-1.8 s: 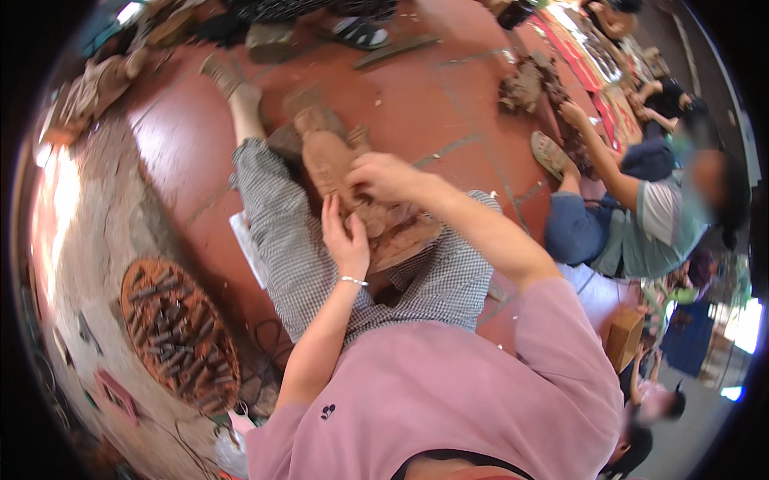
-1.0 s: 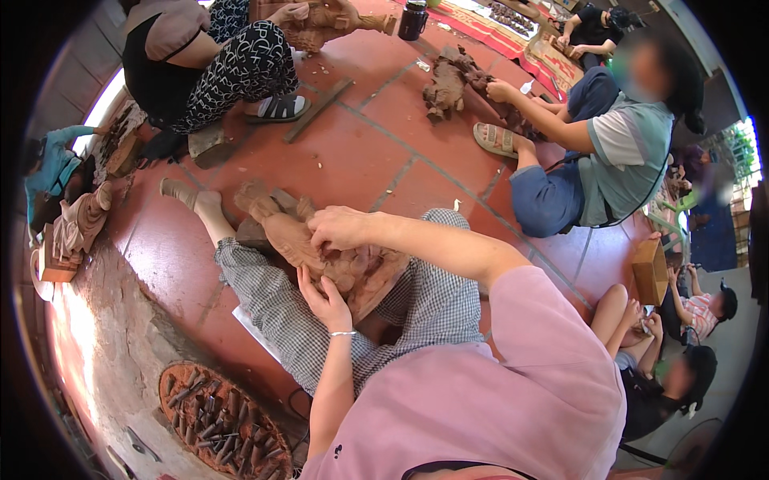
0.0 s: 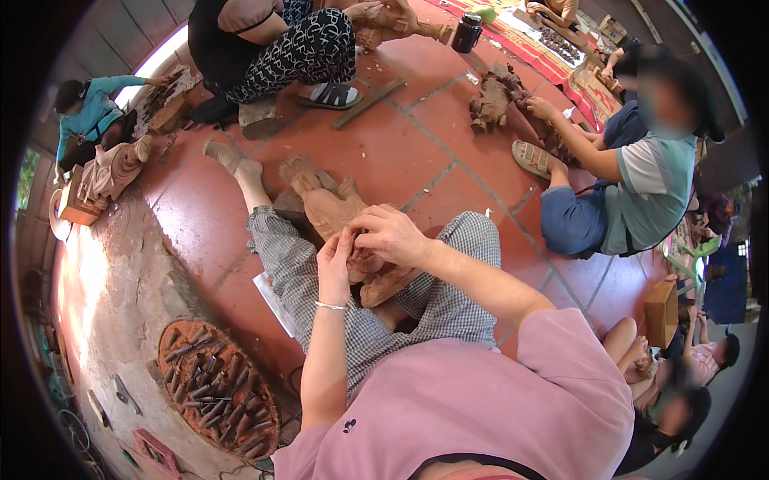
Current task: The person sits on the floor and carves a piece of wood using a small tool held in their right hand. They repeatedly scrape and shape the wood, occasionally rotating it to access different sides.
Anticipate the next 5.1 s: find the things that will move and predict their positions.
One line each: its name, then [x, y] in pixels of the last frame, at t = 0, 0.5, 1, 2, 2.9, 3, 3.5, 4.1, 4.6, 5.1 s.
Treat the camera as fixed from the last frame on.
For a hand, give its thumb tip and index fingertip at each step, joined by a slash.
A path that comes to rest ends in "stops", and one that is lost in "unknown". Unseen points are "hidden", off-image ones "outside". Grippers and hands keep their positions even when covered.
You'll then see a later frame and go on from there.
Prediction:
carved wooden statue: [340, 222] [350, 217] [352, 218] [358, 227] [355, 232] [354, 227] [358, 231] stops
left hand: [343, 234]/[354, 231] [363, 230]/[353, 231] [356, 228]/[350, 228] [358, 229]/[350, 230] [352, 225]/[347, 222] [352, 224]/[347, 223] [357, 219]/[351, 217] [348, 229]/[341, 227] [349, 228]/[341, 228] [352, 216]/[346, 217]
right hand: [365, 247]/[357, 242] [371, 209]/[373, 204] stops

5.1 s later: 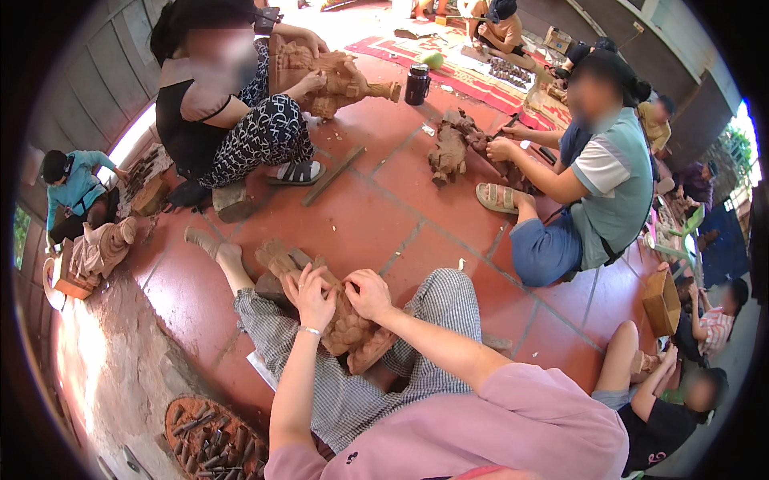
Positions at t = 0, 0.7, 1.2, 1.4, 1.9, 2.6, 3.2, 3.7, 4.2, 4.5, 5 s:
left hand: [329, 291]/[324, 294] [336, 293]/[329, 297] [336, 286]/[330, 291] [337, 295]/[329, 300] [332, 299]/[324, 302] [331, 280]/[327, 278] [321, 283]/[317, 285] [322, 283]/[318, 286] [323, 279]/[317, 281] [326, 284]/[320, 287] [328, 294]/[322, 294]

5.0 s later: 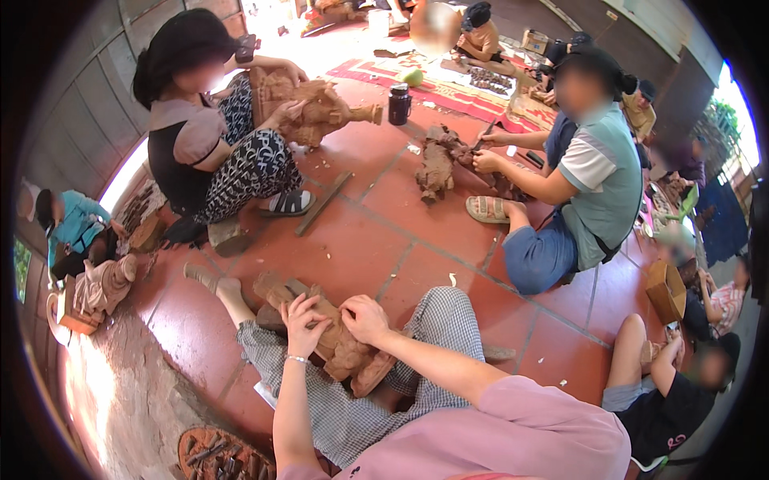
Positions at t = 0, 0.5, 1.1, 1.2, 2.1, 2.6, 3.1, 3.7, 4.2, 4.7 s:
small brown sandpaper piece: hidden [331, 319] [337, 308] [334, 309] [319, 320] [311, 325] [317, 317] [333, 301] hidden hidden
left hand: [327, 319]/[321, 320] [328, 323]/[325, 319] [334, 310]/[328, 312] [332, 307]/[326, 309] [328, 306]/[322, 308] [313, 328]/[306, 325] [318, 319]/[315, 314] [330, 305]/[326, 303] [319, 298]/[314, 299] [322, 299]/[319, 298]

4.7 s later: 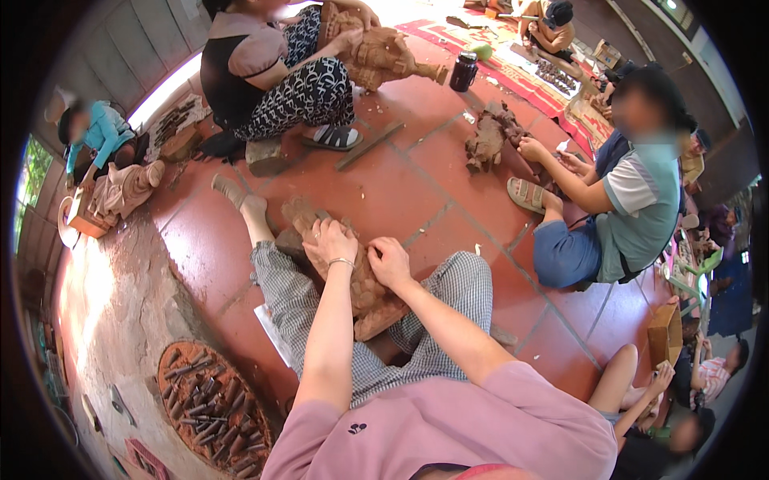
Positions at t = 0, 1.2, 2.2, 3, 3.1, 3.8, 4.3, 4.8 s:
carved wooden statue: [358, 271] [346, 259] [357, 266] [361, 267] [360, 266] [358, 265] stops
small brown sandpaper piece: hidden [362, 274] [365, 247] hidden hidden hidden hidden hidden
left hand: [348, 235]/[345, 234] [350, 277]/[342, 271] [340, 228]/[339, 227] stops
right hand: [372, 249]/[372, 245] [381, 278]/[376, 265] [372, 251]/[379, 254] [370, 249]/[373, 249] [369, 246]/[372, 245] [367, 251]/[372, 251] [370, 265]/[372, 264] [363, 250]/[367, 251]

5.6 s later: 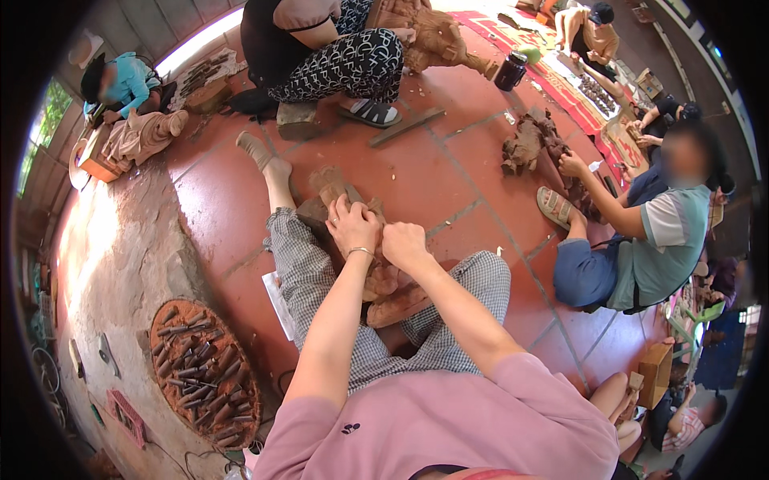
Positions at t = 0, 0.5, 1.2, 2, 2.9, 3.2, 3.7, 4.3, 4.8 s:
small brown sandpaper piece: hidden [388, 237] [433, 242] [435, 239] [436, 253] [386, 254] [378, 261] [360, 265] [376, 262]
left hand: [366, 212]/[364, 211] [364, 211]/[356, 202] [371, 247]/[338, 231] [367, 262]/[347, 254] [356, 254]/[344, 252] [356, 261]/[340, 252] [359, 265]/[343, 255] stops
right hand: [388, 240]/[392, 241] [398, 247]/[401, 247] [434, 250]/[432, 247] [435, 243]/[428, 240] [436, 262]/[438, 258] [390, 254]/[390, 247] [391, 267]/[383, 262] [375, 266]/[366, 261] [390, 269]/[385, 263]

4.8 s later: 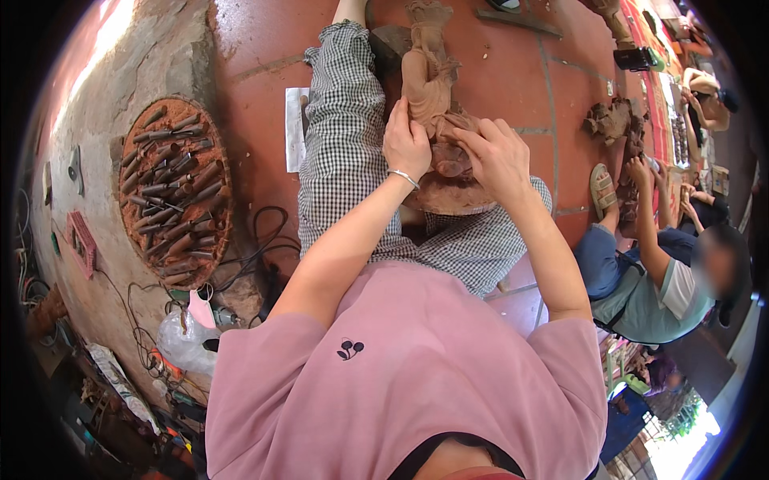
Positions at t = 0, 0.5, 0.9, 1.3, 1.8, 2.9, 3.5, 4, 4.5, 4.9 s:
small brown sandpaper piece: [451, 127] [445, 120] [498, 117] [457, 119] [432, 113] [463, 159] [458, 155] [446, 149] [452, 122] [452, 126]
left hand: [412, 121]/[402, 98] [412, 118]/[402, 97] [410, 117]/[399, 94] [410, 117]/[400, 95] [411, 118]/[402, 96] [461, 164]/[460, 156] [450, 158]/[453, 143] [435, 138]/[439, 138] [443, 126]/[446, 117] [450, 128]/[450, 119]
right hand: [463, 144]/[461, 133] [450, 135]/[447, 122] [500, 133]/[499, 125] [463, 129]/[471, 120] [446, 117]/[458, 114] [475, 171]/[474, 161] [463, 163]/[466, 158] [458, 160]/[458, 158] [484, 128]/[485, 126] [475, 129]/[472, 128]

